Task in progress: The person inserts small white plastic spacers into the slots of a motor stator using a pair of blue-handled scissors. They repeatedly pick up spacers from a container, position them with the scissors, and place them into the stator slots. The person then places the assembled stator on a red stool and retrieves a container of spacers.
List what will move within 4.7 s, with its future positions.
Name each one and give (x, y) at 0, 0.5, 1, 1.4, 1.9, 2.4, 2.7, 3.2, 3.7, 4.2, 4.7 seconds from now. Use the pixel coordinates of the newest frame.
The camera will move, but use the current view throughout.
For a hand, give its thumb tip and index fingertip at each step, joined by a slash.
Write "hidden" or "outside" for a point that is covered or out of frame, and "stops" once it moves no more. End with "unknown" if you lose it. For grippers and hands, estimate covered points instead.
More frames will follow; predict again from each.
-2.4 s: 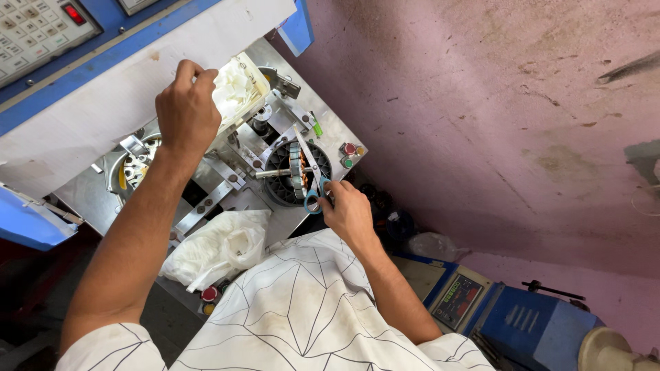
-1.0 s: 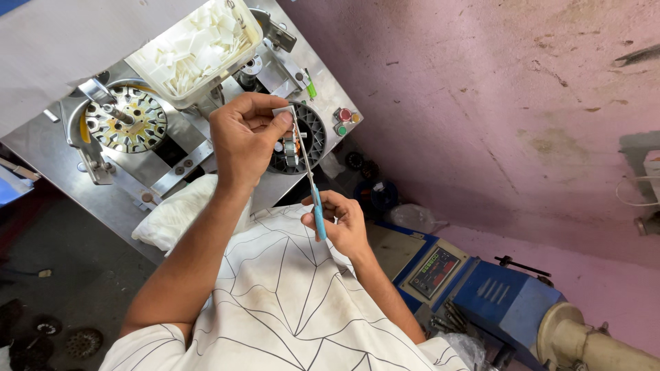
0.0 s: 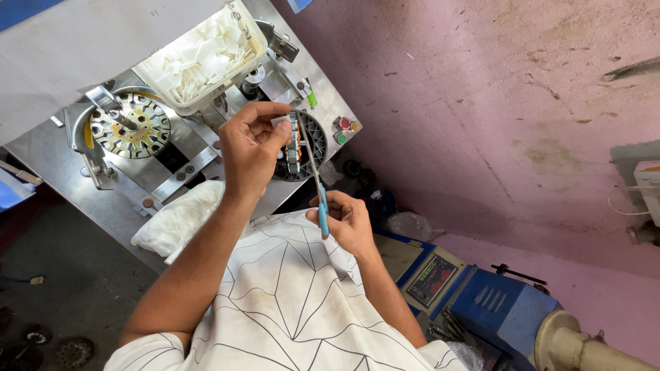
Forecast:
blue-handled scissors: (318, 183) (313, 148) (317, 145) (317, 145) (323, 154) (356, 178) (320, 206) (316, 207) stops
small white plastic spacer: (282, 123) (314, 175) (312, 178) (308, 167) (294, 152) (294, 145) (299, 143) (293, 141) stops
left hand: (289, 122)/(288, 110) (305, 172)/(306, 168) (309, 176)/(310, 167) (308, 170)/(305, 159) (294, 156)/(291, 144) (296, 152)/(292, 139) (301, 147)/(297, 133) (296, 145)/(290, 136) (293, 143)/(290, 135) (288, 140)/(286, 135) (287, 141)/(283, 132)
right hand: (308, 213)/(313, 207) (313, 185)/(318, 170) (320, 182)/(319, 176) (326, 170)/(329, 159) (308, 188)/(325, 171) (374, 209)/(335, 202) (327, 251)/(310, 236) (320, 251)/(311, 239) (324, 257)/(311, 241) (319, 256)/(308, 243) (314, 251)/(309, 238)

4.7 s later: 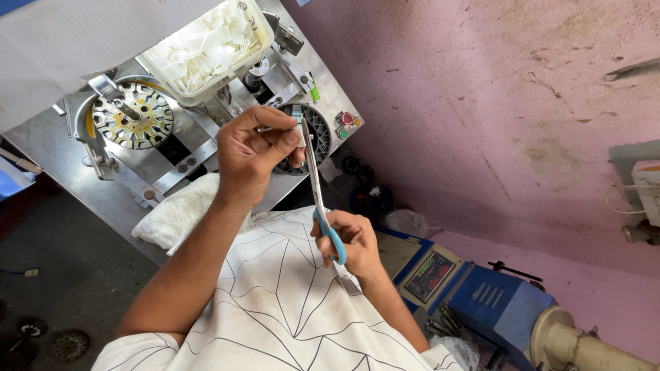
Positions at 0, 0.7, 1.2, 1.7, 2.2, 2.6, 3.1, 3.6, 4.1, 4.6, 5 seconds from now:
blue-handled scissors: (319, 200) (314, 134) stops
small white plastic spacer: (298, 135) (308, 154) (322, 154) (324, 157) (317, 162) (314, 173) (316, 133) (307, 130) (305, 133) (300, 133) (296, 133)
left hand: (296, 133)/(293, 124) (303, 155)/(303, 140) (317, 152)/(316, 147) (313, 161)/(314, 152) (313, 165)/(313, 156) (310, 177)/(307, 172) (315, 159)/(299, 93) (314, 171)/(300, 105) (289, 139)/(284, 124) stops
right hand: (320, 243)/(314, 231) (321, 156)/(325, 140) (328, 154)/(331, 150) (331, 160)/(333, 155) (323, 168)/(325, 161) (316, 175)/(319, 172) (319, 141)/(322, 127) (310, 135)/(311, 126) (313, 136)/(313, 126) (306, 136)/(306, 131) (305, 137)/(304, 130)

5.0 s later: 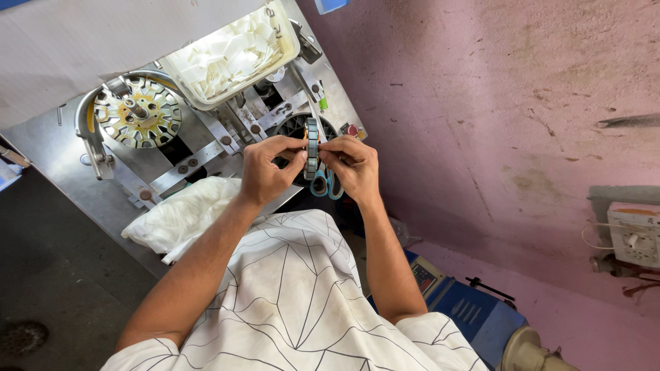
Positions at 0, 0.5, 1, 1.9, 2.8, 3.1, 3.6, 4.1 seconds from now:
blue-handled scissors: (323, 144) (323, 144) (323, 144) (323, 144) (328, 155) (331, 163) (326, 200) (327, 200)
small white plastic spacer: hidden hidden hidden hidden (329, 182) (328, 156) (325, 141) (320, 141)
left hand: (303, 152)/(305, 141) (296, 146)/(299, 135) (237, 55)/(242, 39) (270, 49)/(279, 34) (326, 187)/(328, 173) (332, 163)/(327, 146) (329, 144)/(326, 133) (325, 144)/(323, 133)
right hand: (321, 154)/(321, 147) (299, 202)/(303, 196) (230, 358)/(243, 352) (269, 275)/(269, 267) (336, 189)/(346, 176) (325, 190)/(341, 183) (321, 240)/(323, 229) (320, 239)/(324, 231)

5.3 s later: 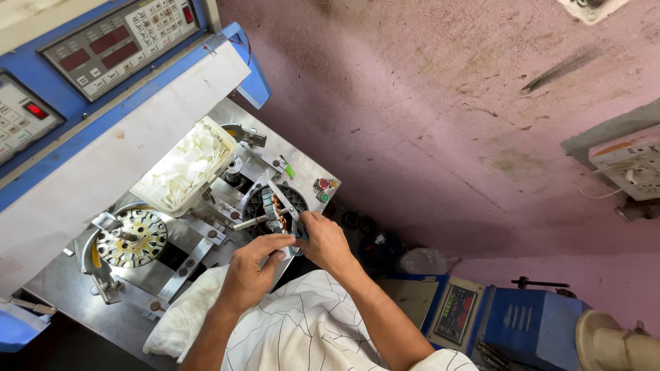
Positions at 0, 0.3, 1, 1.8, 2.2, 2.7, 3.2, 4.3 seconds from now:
blue-handled scissors: (294, 213) (290, 211) (290, 211) (309, 228) (302, 255) (290, 265) (291, 268) (291, 273)
small white plastic spacer: (286, 243) (288, 251) (287, 241) (253, 225) (259, 218) (257, 213) (258, 215) (257, 221)
left hand: (283, 252)/(292, 237) (285, 253)/(281, 226) (286, 247)/(282, 237) (256, 231)/(250, 218) (260, 220)/(255, 212) (258, 214)/(253, 205) (259, 216)/(254, 207) (258, 224)/(254, 213)
right hand: (296, 240)/(304, 224) (296, 249)/(289, 245) (296, 244)/(297, 236) (318, 255)/(323, 242) (326, 288)/(301, 287) (307, 305)/(298, 302) (305, 308)/(300, 302) (306, 319)/(305, 313)

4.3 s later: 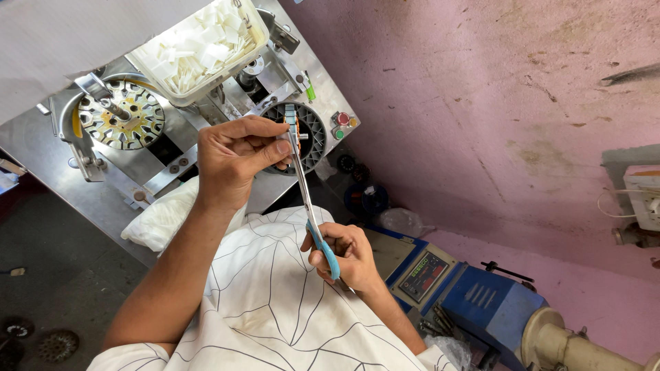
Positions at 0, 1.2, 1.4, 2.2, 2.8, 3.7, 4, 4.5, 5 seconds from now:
blue-handled scissors: (309, 209) (308, 135) stops
small white plastic spacer: (286, 140) (305, 166) (307, 164) (313, 179) (305, 183) (301, 124) (299, 128) (297, 126) (292, 124)
left hand: (286, 144)/(284, 130) (300, 167)/(299, 157) (303, 167)/(299, 159) (305, 175)/(302, 171) (301, 186)/(296, 183) (308, 176)/(299, 104) (308, 175)/(297, 104) (292, 141)/(283, 119) (278, 128)/(280, 123)
right hand: (310, 257)/(307, 249) (306, 167)/(311, 159) (309, 166)/(316, 165) (315, 188)/(318, 176) (308, 187)/(312, 182) (305, 129)/(306, 120) (306, 132)/(301, 121) (304, 132)/(305, 117) (298, 130)/(298, 126)

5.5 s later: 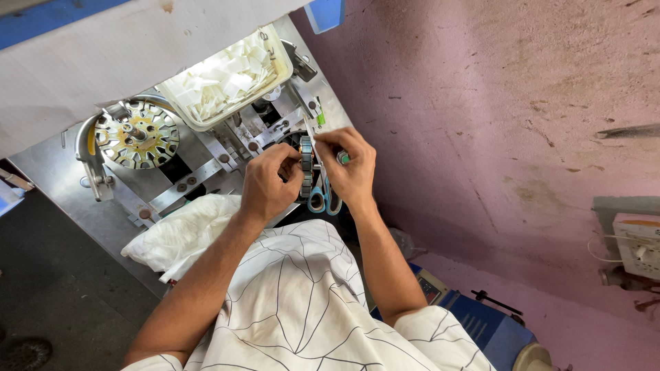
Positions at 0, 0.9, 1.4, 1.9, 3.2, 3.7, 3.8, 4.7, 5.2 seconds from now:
blue-handled scissors: (321, 165) (321, 165) (321, 165) (327, 175) (324, 223) (337, 183) (335, 178) (345, 180) (342, 179)
small white plastic spacer: hidden hidden (285, 172) (317, 164) (314, 162) (320, 177) (317, 183) (322, 211) (313, 189)
left hand: (296, 164)/(299, 158) (270, 184)/(267, 178) (280, 174)/(280, 159) (316, 168)/(317, 159) (319, 161)/(319, 154) (318, 172)/(322, 165) (312, 177)/(315, 173) (325, 219)/(322, 206) (317, 195)/(314, 181)
right hand: (317, 144)/(315, 137) (239, 82)/(244, 82) (305, 177)/(305, 162) (323, 205)/(333, 199) (314, 258)/(316, 252) (333, 208)/(347, 199) (333, 202)/(343, 188) (328, 211)/(334, 208) (325, 208)/(342, 197)

